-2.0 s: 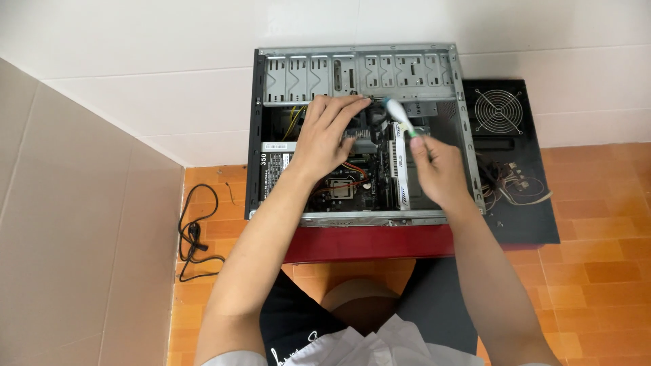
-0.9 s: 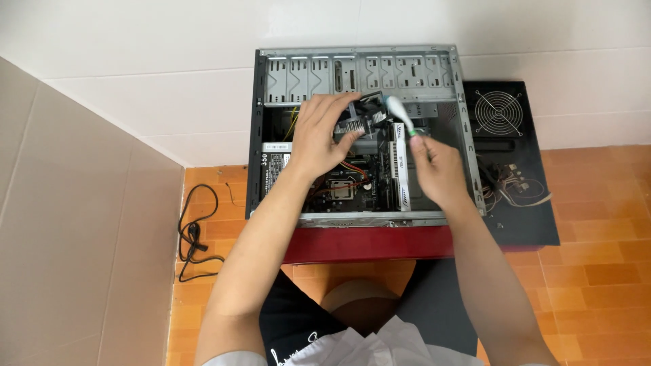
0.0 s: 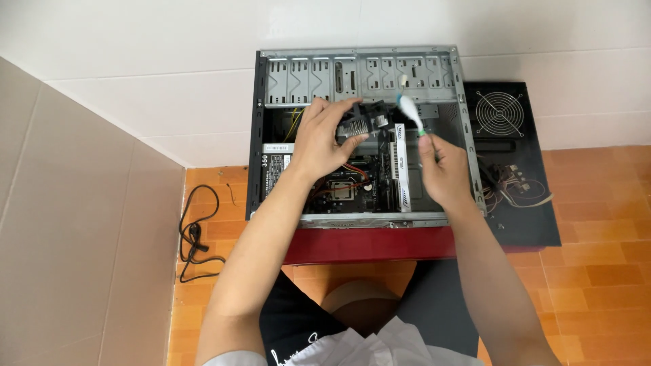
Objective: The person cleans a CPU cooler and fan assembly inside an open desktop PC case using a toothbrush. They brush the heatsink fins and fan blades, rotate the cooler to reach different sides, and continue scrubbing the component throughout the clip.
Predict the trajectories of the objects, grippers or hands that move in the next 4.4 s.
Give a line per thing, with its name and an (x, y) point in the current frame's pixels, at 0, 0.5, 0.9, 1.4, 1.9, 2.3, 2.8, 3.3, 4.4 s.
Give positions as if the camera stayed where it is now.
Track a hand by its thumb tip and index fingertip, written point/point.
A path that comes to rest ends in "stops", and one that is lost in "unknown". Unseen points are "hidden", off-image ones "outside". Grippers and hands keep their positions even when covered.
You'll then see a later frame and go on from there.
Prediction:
green and white toothbrush: (421, 132) (405, 142) (449, 120) (457, 125) (470, 120) (454, 121) (417, 138) (414, 133) (421, 133)
CPU cooler with black fan: (361, 121) (360, 115) (367, 124) (394, 143) (396, 140) (394, 142) (373, 124) (369, 123) (371, 119)
left hand: (364, 137)/(358, 102) (354, 129)/(361, 97) (357, 136)/(371, 108) (384, 152)/(399, 128) (376, 155)/(388, 117) (381, 163)/(384, 120) (374, 139)/(365, 91) (370, 137)/(363, 90) (369, 136)/(364, 100)
right hand: (425, 135)/(422, 166) (404, 146)/(415, 173) (418, 144)/(429, 150) (396, 162)/(428, 143) (428, 148)/(443, 137) (438, 144)/(436, 121) (423, 142)/(414, 163) (421, 141)/(413, 158) (428, 139)/(417, 162)

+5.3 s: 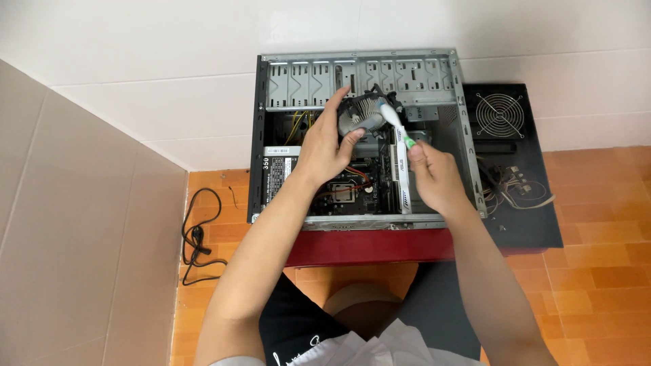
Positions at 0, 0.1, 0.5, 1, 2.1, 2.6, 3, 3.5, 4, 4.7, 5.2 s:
green and white toothbrush: (409, 141) (407, 140) (410, 139) (423, 132) (416, 138) (410, 138) (415, 136) (423, 135) (406, 143) (404, 143) (412, 136)
left hand: (360, 128)/(348, 87) (360, 129)/(348, 87) (360, 129)/(349, 88) (349, 127)/(351, 90) (338, 126)/(371, 105) (335, 127)/(370, 104) (338, 126)/(368, 103) (340, 128)/(367, 103) (347, 128)/(367, 104) (344, 128)/(369, 103) (342, 129)/(373, 108)
right hand: (415, 146)/(409, 168) (416, 145)/(411, 164) (416, 145)/(413, 166) (433, 138)/(420, 163) (425, 144)/(416, 165) (419, 145)/(412, 168) (419, 144)/(415, 166) (428, 141)/(419, 165) (412, 146)/(407, 168) (409, 149)/(409, 171) (421, 142)/(417, 167)

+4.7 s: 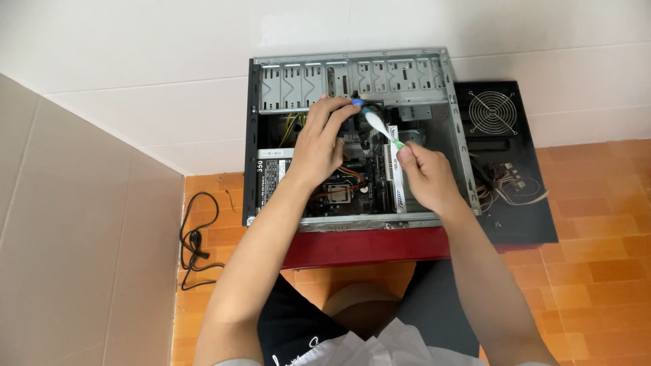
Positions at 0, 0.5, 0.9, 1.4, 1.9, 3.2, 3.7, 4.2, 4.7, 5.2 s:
green and white toothbrush: (397, 143) (405, 136) (414, 134) (407, 140) (398, 143) (413, 135) (419, 133) (403, 144) (411, 136) (392, 149)
CPU cooler with black fan: (359, 122) (361, 123) (362, 122) (362, 123) (360, 123) (357, 117) (355, 116) (346, 117) (352, 123) (354, 121)
left hand: (337, 129)/(360, 105) (335, 131)/(364, 109) (333, 131)/(361, 108) (336, 131)/(364, 109) (335, 130)/(362, 107) (354, 129)/(348, 98) (347, 128)/(338, 94) (354, 129)/(325, 89) (357, 135)/(350, 111) (355, 137)/(343, 101)
right hand: (402, 149)/(402, 171) (414, 142)/(411, 167) (421, 139)/(412, 164) (414, 142)/(408, 167) (405, 149)/(404, 173) (420, 140)/(413, 165) (427, 139)/(415, 163) (409, 146)/(406, 170) (419, 142)/(410, 163) (399, 150)/(399, 171)

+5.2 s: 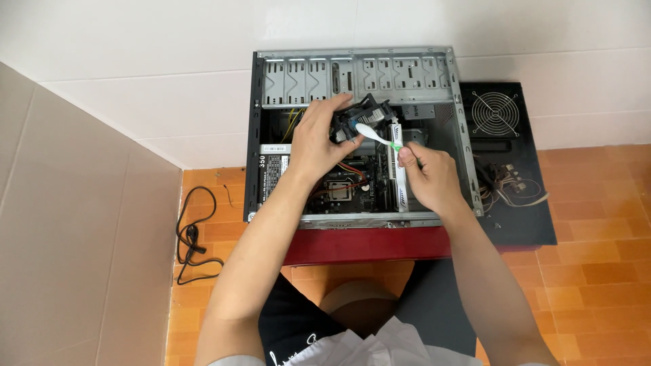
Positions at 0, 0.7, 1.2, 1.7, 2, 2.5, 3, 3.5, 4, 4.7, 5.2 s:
green and white toothbrush: (396, 146) (400, 146) (412, 138) (401, 143) (397, 148) (404, 141) (405, 141) (440, 119) (450, 119) (466, 133) (462, 132)
CPU cooler with black fan: (359, 118) (354, 113) (353, 115) (352, 110) (355, 112) (354, 111) (354, 113) (392, 140) stops
left hand: (359, 134)/(349, 96) (358, 125)/(338, 91) (361, 128)/(340, 94) (354, 123)/(332, 92) (358, 126)/(338, 94) (357, 123)/(335, 93) (357, 127)/(342, 96) (373, 145)/(385, 137) (385, 157)/(398, 152) (387, 185)/(383, 108) (390, 182)/(387, 114)
right hand: (403, 148)/(403, 169) (407, 148)/(406, 172) (420, 140)/(414, 167) (408, 146)/(406, 171) (405, 149)/(406, 177) (413, 144)/(408, 170) (411, 144)/(412, 171) (401, 150)/(421, 147) (392, 169)/(429, 146) (390, 173)/(439, 150) (388, 175)/(437, 152)

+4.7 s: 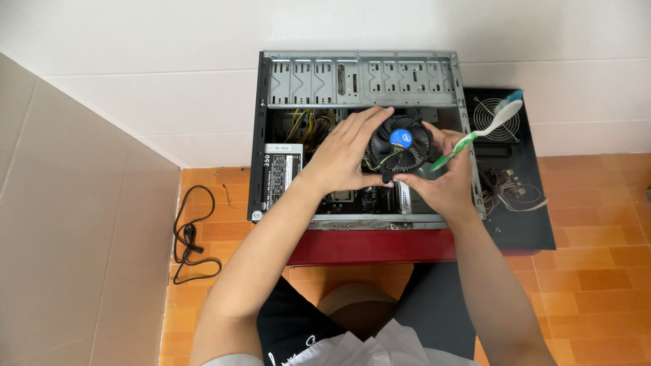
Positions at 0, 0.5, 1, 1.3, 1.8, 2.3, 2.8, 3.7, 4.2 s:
green and white toothbrush: (471, 137) (467, 136) (465, 134) (422, 147) (392, 159) (411, 145) (414, 142) (395, 156) (396, 153)
CPU cooler with black fan: (398, 145) (396, 147) (397, 142) (373, 115) (369, 114) (370, 113) stops
left hand: (392, 187)/(390, 111) (394, 185)/(394, 117) (376, 173)/(390, 111) (368, 150)/(360, 91) (361, 152)/(359, 89) (359, 153)/(360, 90) (364, 150)/(355, 86) stops
right hand: (395, 175)/(444, 154) (392, 178)/(441, 156) (391, 169)/(435, 151) (415, 157)/(413, 173) (399, 161)/(403, 184) (421, 149)/(411, 171) (426, 145)/(410, 167) (403, 158)/(398, 181) (405, 158)/(398, 177)

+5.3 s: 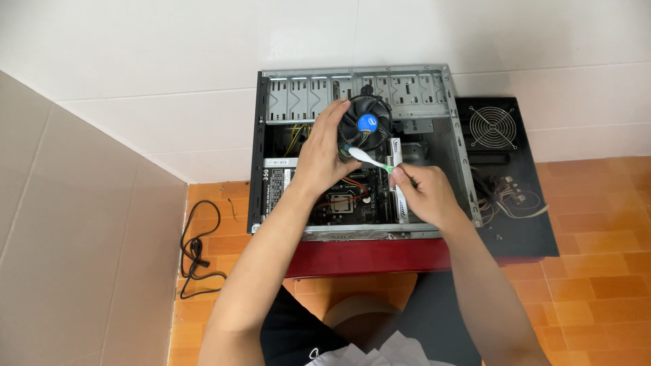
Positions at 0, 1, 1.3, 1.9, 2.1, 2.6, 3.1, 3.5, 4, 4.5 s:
green and white toothbrush: (390, 169) (418, 145) (414, 146) (412, 148) (417, 143) (417, 147) (400, 155) (399, 154) (403, 151) (400, 158)
CPU cooler with black fan: (365, 122) (367, 127) (371, 132) (377, 139) (374, 135) (376, 135) (377, 134) (376, 132) (365, 138) (361, 139)
left hand: (360, 164)/(349, 101) (360, 162)/(352, 103) (358, 163)/(365, 111) (364, 166)/(379, 122) (358, 163)/(375, 120) (359, 165)/(376, 120) (360, 166)/(373, 119) (360, 164)/(372, 117) (369, 166)/(359, 116) (367, 164)/(358, 112)
right hand: (395, 169)/(394, 190) (424, 151)/(409, 171) (418, 154)/(407, 171) (417, 154)/(405, 172) (421, 153)/(411, 171) (420, 155)/(410, 173) (404, 160)/(400, 184) (405, 161)/(401, 184) (408, 157)/(404, 181) (404, 162)/(401, 184)

